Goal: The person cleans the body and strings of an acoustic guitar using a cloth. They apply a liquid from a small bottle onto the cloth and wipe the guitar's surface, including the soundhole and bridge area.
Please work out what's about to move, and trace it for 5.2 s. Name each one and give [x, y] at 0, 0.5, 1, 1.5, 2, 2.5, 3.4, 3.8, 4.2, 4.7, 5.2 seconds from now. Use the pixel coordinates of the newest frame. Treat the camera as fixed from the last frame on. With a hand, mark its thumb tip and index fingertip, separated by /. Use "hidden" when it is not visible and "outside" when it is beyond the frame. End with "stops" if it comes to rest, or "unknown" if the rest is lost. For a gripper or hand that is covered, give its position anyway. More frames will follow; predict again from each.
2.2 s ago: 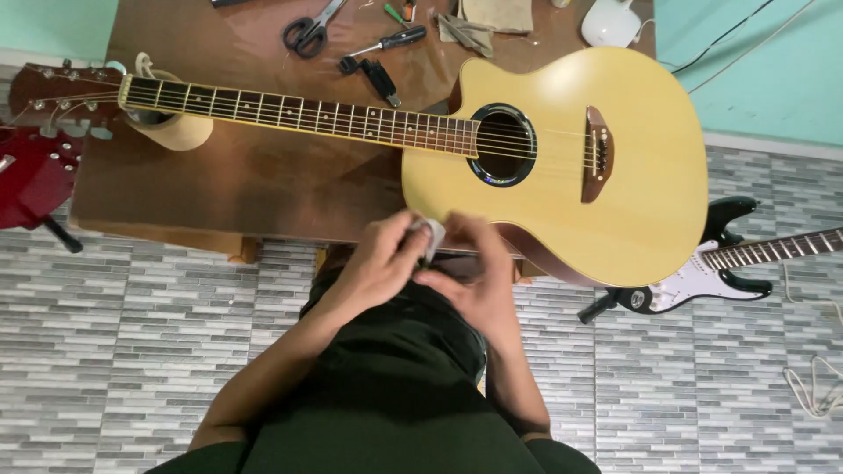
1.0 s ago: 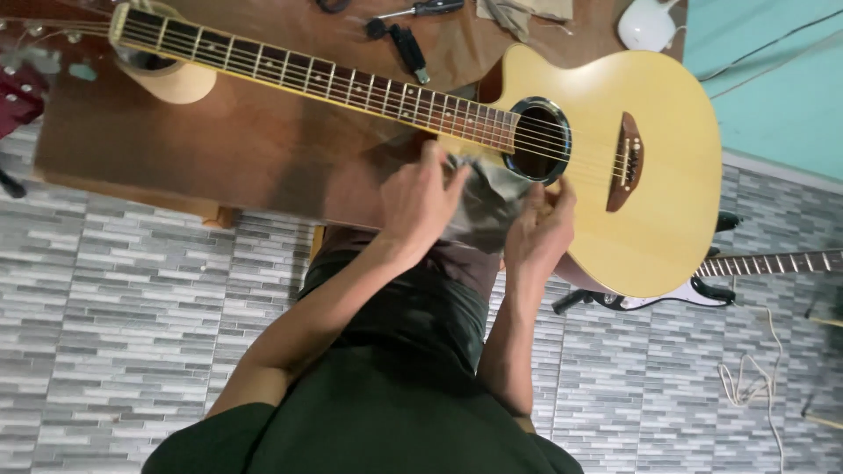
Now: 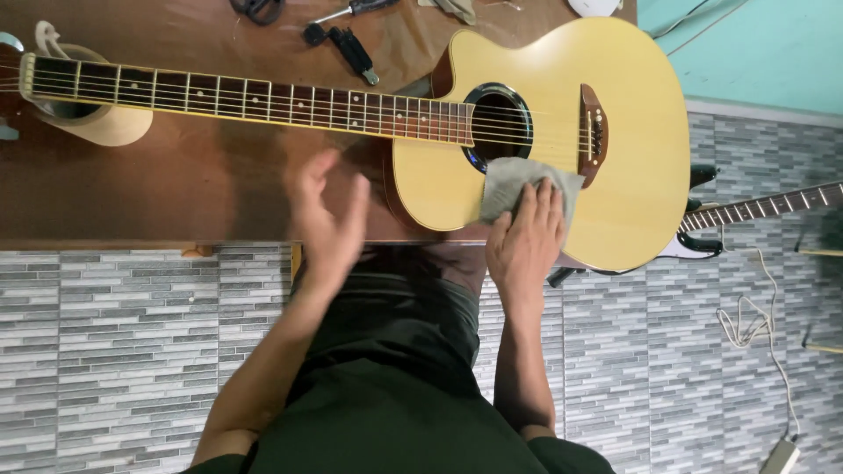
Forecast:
light grey cloth: [527, 188] [521, 180] [562, 169] [564, 167] [566, 175] [582, 163] [614, 203] [574, 202] [532, 201] stops
left hand: [361, 179]/[330, 155] [250, 79]/[260, 74] [252, 80]/[260, 77] [256, 78]/[242, 81] [252, 80]/[235, 87] [252, 78]/[233, 87] [170, 116]/[178, 110] [107, 182]/[85, 179] [33, 137]/outside [13, 126]/outside outside
right hand: [504, 216]/[530, 184] [467, 199]/[507, 169] [532, 189]/[554, 164] [571, 148]/[571, 146] [569, 149]/[571, 142] [588, 152]/[582, 141] [562, 145]/[562, 145] [475, 144]/[470, 130] [489, 156]/[495, 136] [494, 157]/[500, 139] [477, 160]/[509, 121]

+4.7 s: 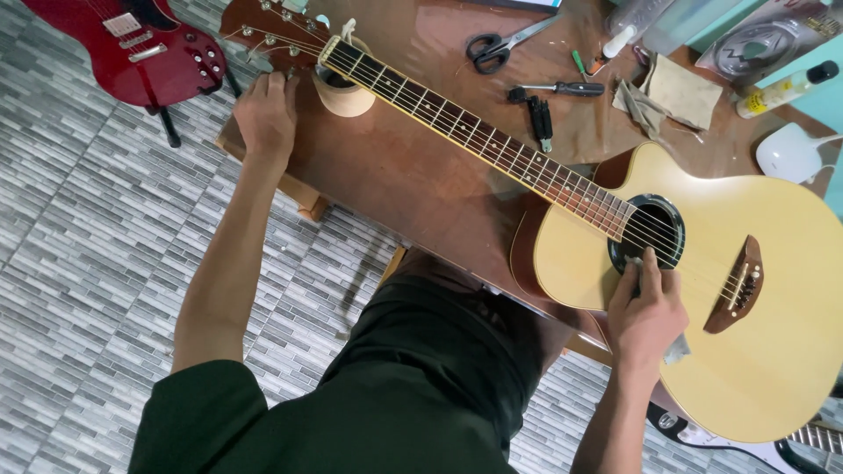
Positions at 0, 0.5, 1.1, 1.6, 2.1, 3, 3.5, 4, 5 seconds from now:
light grey cloth: [659, 323] [663, 323] [678, 343] [679, 347] [681, 349] [666, 345] stops
right hand: [637, 262]/[650, 249] [619, 256]/[666, 238] [603, 266]/[671, 243] [604, 266]/[673, 242] [606, 266]/[669, 241] [607, 267]/[667, 240] [612, 268]/[655, 245] [613, 267]/[653, 244] [615, 266]/[643, 245]

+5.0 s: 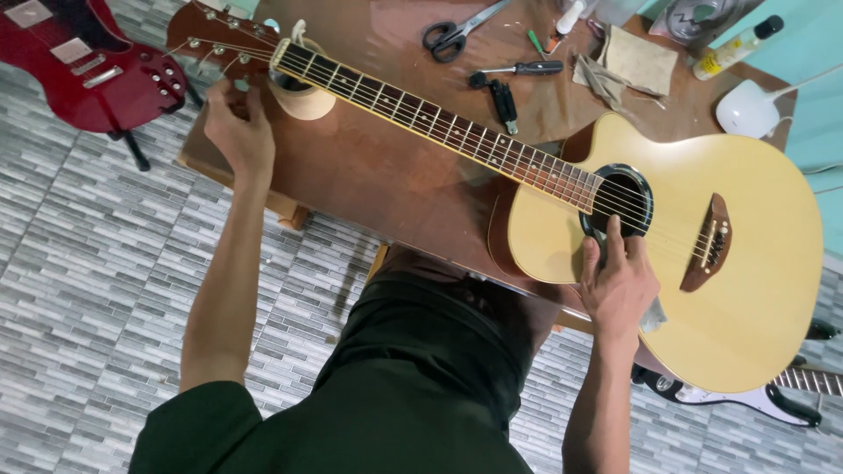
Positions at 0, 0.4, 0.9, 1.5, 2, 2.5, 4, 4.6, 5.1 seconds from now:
light grey cloth: [648, 312] [652, 310] [652, 308] [656, 309] [655, 310] [651, 314] [649, 315] [616, 255] [483, 138]
left hand: [249, 88]/[236, 82] [246, 82]/[232, 85] [233, 76]/[237, 93] [231, 79]/[242, 91] [244, 81]/[232, 75] [242, 81]/[247, 106] [250, 83]/[249, 83] [245, 94]/[239, 90] [242, 100]/[237, 94]
right hand: [589, 240]/[614, 217] [590, 239]/[620, 214] [591, 237]/[625, 213] [593, 237]/[618, 215] [592, 239]/[625, 216] [593, 240]/[624, 218] [592, 240]/[620, 220] [601, 233]/[624, 218] [463, 141]/[490, 131]

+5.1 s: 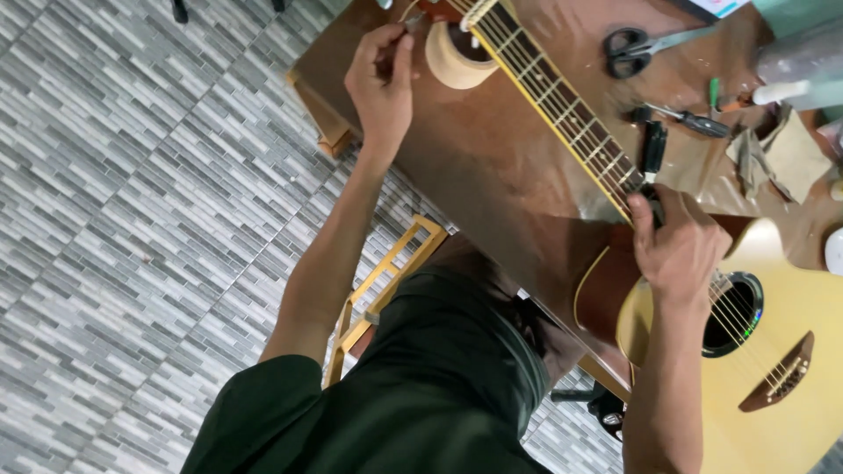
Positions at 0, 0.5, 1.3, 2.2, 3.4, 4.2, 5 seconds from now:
light grey cloth: [653, 204] [649, 203] [577, 346] [718, 363] [566, 221] [565, 209] [565, 209]
yellow-label bottle with black flip cap: outside outside outside outside outside outside [673, 332]
left hand: [404, 41]/[401, 30] [403, 42]/[405, 38] [605, 367]/[620, 315] [682, 346]/[683, 341] [577, 200]/[588, 191] [580, 217]/[588, 217] [692, 361]/[720, 328]
right hand: [638, 204]/[654, 193] [634, 204]/[655, 184] [628, 365]/[641, 355] [771, 381]/[781, 377] [766, 106]/[796, 103] outside [822, 395]/[838, 365]

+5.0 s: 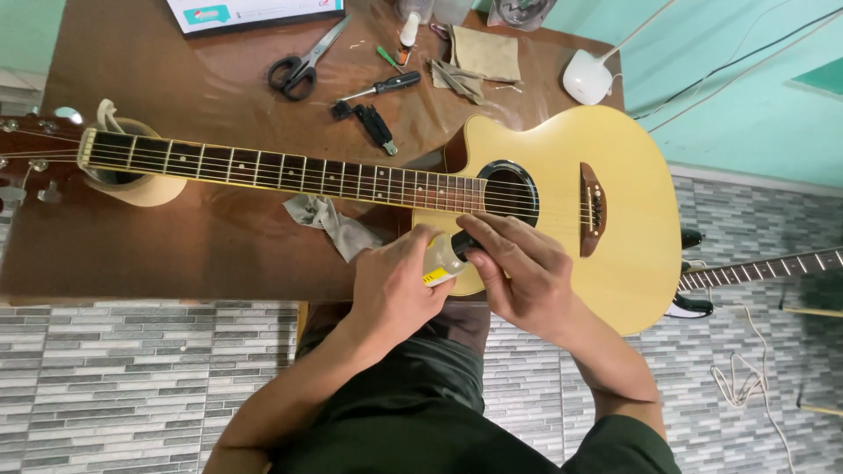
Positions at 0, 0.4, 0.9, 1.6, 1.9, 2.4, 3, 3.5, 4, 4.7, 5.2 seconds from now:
stained grey-beige rag: [457, 80] [457, 80] [444, 76] [430, 128] [465, 283] [467, 300] [520, 275] [452, 287] [443, 273] [439, 245] [436, 257]
yellow-label bottle with black flip cap: [445, 258] [421, 256] [364, 281] [346, 233] [414, 251] [433, 279] [442, 299] [424, 315] [419, 306] [407, 276] [418, 280]
left hand: [455, 274]/[441, 237] [452, 274]/[426, 247] [402, 287]/[379, 267] [398, 236]/[365, 192] [460, 265]/[440, 231] [450, 289]/[445, 267] [452, 296]/[442, 282] [442, 321]/[419, 306] [428, 313]/[409, 285] [401, 284]/[395, 253] [388, 279]/[395, 257]
right hand: [469, 250]/[457, 221] [465, 141]/[460, 170] [462, 78]/[460, 74] [476, 118]/[478, 113] [484, 236]/[476, 232] [496, 271]/[485, 266] [513, 302]/[510, 296] [470, 322]/[456, 301] [456, 294]/[455, 282] [438, 272]/[444, 254] [450, 277]/[454, 261]

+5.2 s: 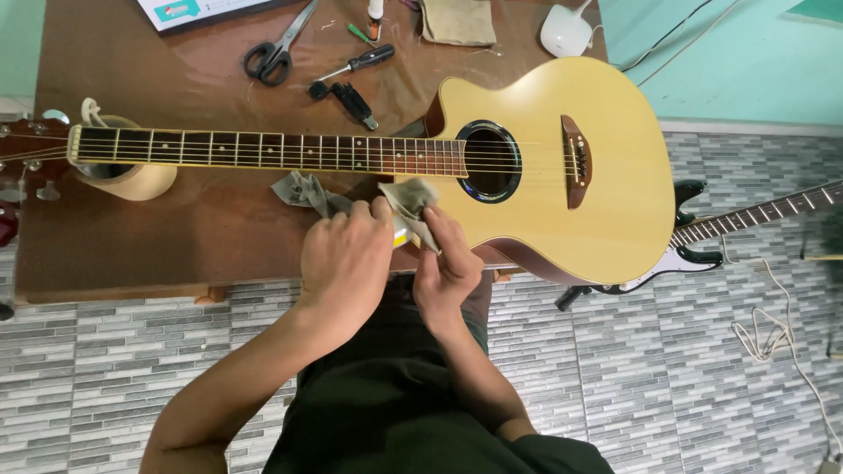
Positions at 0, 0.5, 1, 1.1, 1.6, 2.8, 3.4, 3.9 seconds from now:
stained grey-beige rag: [411, 208] [407, 205] [407, 194] [409, 198] [400, 204] [361, 218] [377, 203] [351, 211]
yellow-label bottle with black flip cap: [398, 234] [350, 238] [376, 234] [376, 238] [376, 243] [369, 255] [365, 235] [240, 227]
left hand: [372, 239]/[376, 217] [369, 219]/[370, 219] [405, 245]/[380, 223] [399, 248]/[378, 226] [407, 253]/[382, 234] [387, 257]/[353, 223] [361, 236]/[346, 209] [269, 216]/[236, 207]
right hand: [428, 228]/[429, 211] [422, 224]/[425, 205] [428, 207]/[430, 191] [439, 200]/[433, 190] [399, 220]/[400, 194] [382, 241]/[368, 226] [388, 212]/[393, 197] [373, 186]/[368, 202]

